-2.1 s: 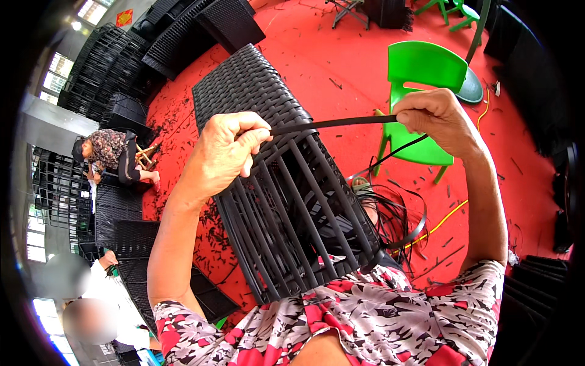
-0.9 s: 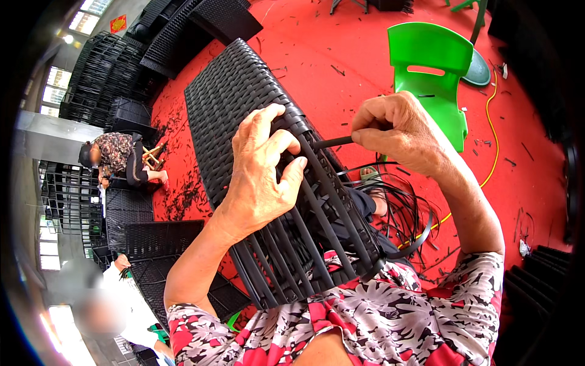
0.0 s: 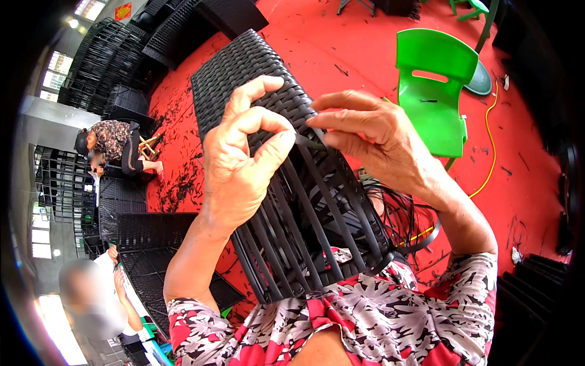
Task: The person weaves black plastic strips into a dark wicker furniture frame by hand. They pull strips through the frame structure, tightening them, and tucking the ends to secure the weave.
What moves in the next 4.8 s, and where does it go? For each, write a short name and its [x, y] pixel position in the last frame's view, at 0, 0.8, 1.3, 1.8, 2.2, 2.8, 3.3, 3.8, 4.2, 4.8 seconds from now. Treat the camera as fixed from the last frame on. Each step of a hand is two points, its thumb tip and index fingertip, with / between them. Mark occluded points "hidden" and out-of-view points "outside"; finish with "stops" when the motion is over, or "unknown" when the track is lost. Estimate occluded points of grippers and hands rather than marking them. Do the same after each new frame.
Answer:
long black plastic strip: [309, 142] [296, 163] [277, 171] [269, 180] [246, 165] [230, 192] [240, 178] [241, 188] [247, 192] [323, 162]
left hand: [293, 137]/[290, 135] [287, 172]/[284, 165] [265, 195]/[254, 182] [258, 179]/[253, 180] [238, 196]/[226, 179] [206, 188]/[207, 194] [240, 197]/[246, 201] [239, 193]/[239, 199] [244, 197]/[245, 200] [194, 277]/[192, 282]
right hand: [329, 138]/[322, 124] [315, 157]/[309, 153] [293, 162]/[294, 159] [267, 161]/[257, 152] [263, 171]/[266, 166] [235, 182]/[232, 169] [239, 174]/[239, 170] [238, 179]/[244, 174] [247, 187]/[251, 180] [393, 97]/[389, 82]

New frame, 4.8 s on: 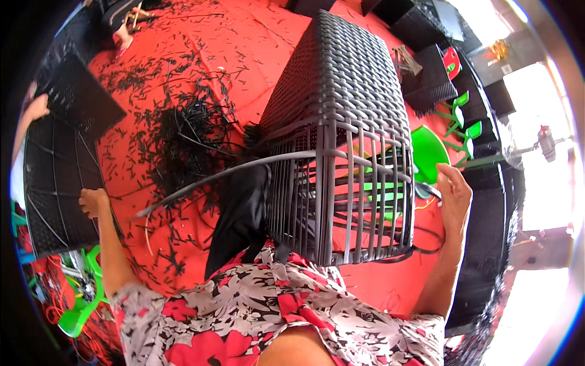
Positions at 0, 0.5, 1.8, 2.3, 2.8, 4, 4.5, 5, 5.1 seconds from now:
long black plastic strip: [292, 156] [362, 166] [355, 145] [352, 148] [321, 148] [324, 149] [329, 150] [321, 150] [323, 149]
left hand: [92, 185]/[86, 190] [302, 143]/[292, 148] [279, 134]/[283, 130] [283, 128]/[282, 130] [277, 147]/[276, 150] [308, 151]/[302, 135] [300, 142]/[297, 132] [291, 155]/[286, 151] [295, 155]/[290, 151]
right hand: [439, 171]/[438, 162] [425, 199]/[424, 193] [406, 159]/[405, 156] [407, 158]/[408, 150] [423, 150]/[422, 140] unknown

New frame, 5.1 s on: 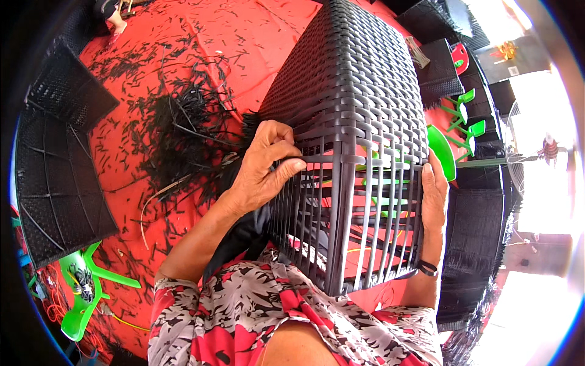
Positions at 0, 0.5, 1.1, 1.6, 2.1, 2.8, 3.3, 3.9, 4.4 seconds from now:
black wicker furniture frame: [346, 151] [360, 149] [364, 149] [360, 148] [342, 136] [356, 140] [364, 147] [387, 170] [387, 170]
long black plastic strip: [334, 159] [361, 155] [369, 157] [365, 157] [382, 149] [395, 152] [405, 161] [468, 150] [430, 169]
left hand: [302, 165]/[296, 159] [290, 139]/[284, 135] [285, 138]/[284, 135] [291, 130]/[284, 130] [273, 125]/[269, 130] [266, 123]/[277, 115] [247, 114]/[255, 98] [459, 153]/[452, 140] [449, 138]/[431, 136]
right hand: [427, 162]/[420, 148] [430, 171]/[424, 157] [422, 170]/[426, 163] [414, 170]/[423, 166] [422, 145]/[413, 135] [397, 162]/[386, 158] [409, 173]/[400, 175] [472, 169]/[474, 149] [421, 168]/[421, 161]

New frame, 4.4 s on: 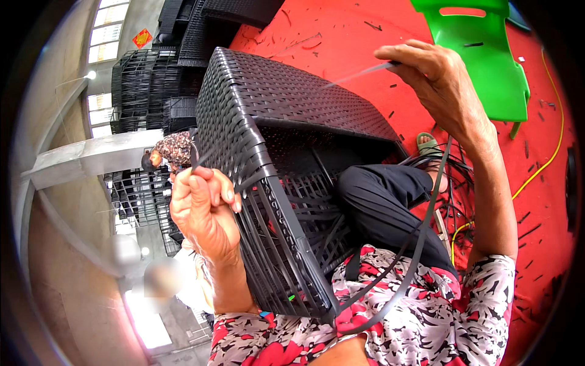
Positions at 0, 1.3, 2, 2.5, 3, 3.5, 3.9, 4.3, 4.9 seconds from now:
black wicker furniture frame: [279, 178] [250, 187] [236, 197] [234, 199] [243, 202] [246, 202] [250, 199] [250, 197] [255, 194]
long black plastic strip: [361, 73] [297, 238] [311, 240] [263, 181] [247, 140] [281, 195] [285, 193] [282, 193] [288, 185]
left hand: [188, 181]/[207, 175] [284, 242]/[263, 230] [295, 249]/[273, 235] [231, 210]/[234, 205] [206, 193]/[213, 189] [262, 204]/[258, 192] [263, 202]/[259, 168] [265, 197]/[259, 161] [264, 188]/[266, 157]
right hand: [391, 65]/[384, 53] [290, 162]/[293, 155] [271, 161]/[283, 150] [276, 155]/[287, 152] [326, 111]/[319, 90] [308, 165]/[292, 159] [297, 166]/[289, 161] [278, 176]/[283, 160] [280, 166]/[284, 160]

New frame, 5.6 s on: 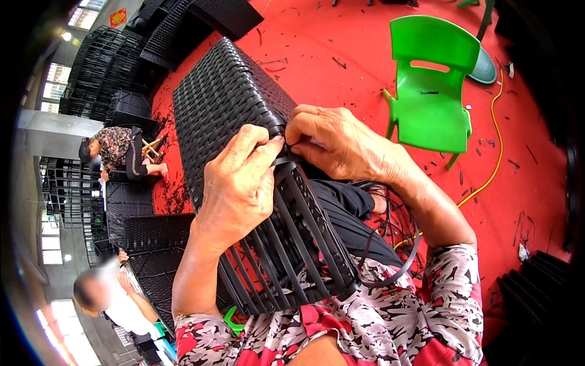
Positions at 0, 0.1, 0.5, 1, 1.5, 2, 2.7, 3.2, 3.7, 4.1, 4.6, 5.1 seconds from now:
black wicker furniture frame: [258, 174] [259, 172] [258, 172] [254, 163] [253, 165] [244, 205] [244, 205] [244, 205] [244, 205] [244, 205] [255, 189] [255, 182]
long black plastic strip: [287, 160] [288, 158] [287, 160] [269, 132] [215, 128] [225, 48] [281, 120] [277, 82] [112, 170] [210, 128] [318, 162] [303, 176]
left hand: [264, 164]/[281, 138] [267, 165]/[281, 136] [264, 166]/[282, 137] [247, 137]/[251, 140] [149, 146]/[181, 151] [171, 97]/[216, 110] [161, 44]/[195, 42] [110, 149]/[133, 139] [350, 169]/[351, 142] [296, 165]/[282, 138] [286, 182]/[279, 168] [287, 181]/[281, 174]
right hand: [299, 150]/[296, 139] [301, 150]/[297, 138] [301, 150]/[296, 140] [303, 140]/[282, 131] [296, 134]/[288, 128] [366, 15]/[274, 66] [369, 93]/[356, 74] [466, 67]/[462, 45] [148, 194]/[139, 167] [182, 175]/[185, 148] [366, 148]/[360, 144] [332, 172]/[321, 168]

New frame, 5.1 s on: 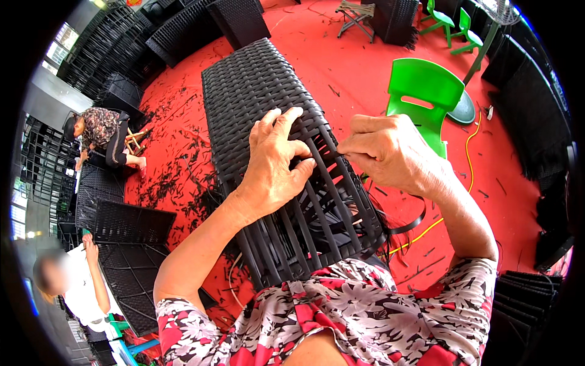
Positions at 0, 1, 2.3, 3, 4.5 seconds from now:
long black plastic strip: [333, 156] [340, 140] [302, 150] [288, 169] [230, 157]
left hand: [309, 164]/[303, 158] [303, 154]/[299, 148] [279, 126]/[274, 133] [281, 177]/[279, 171] [217, 172]/[209, 171]
right hand: [357, 154]/[347, 151] [376, 135]/[371, 131] [308, 141]/[304, 129] [311, 169]/[309, 167] [242, 166]/[243, 160]

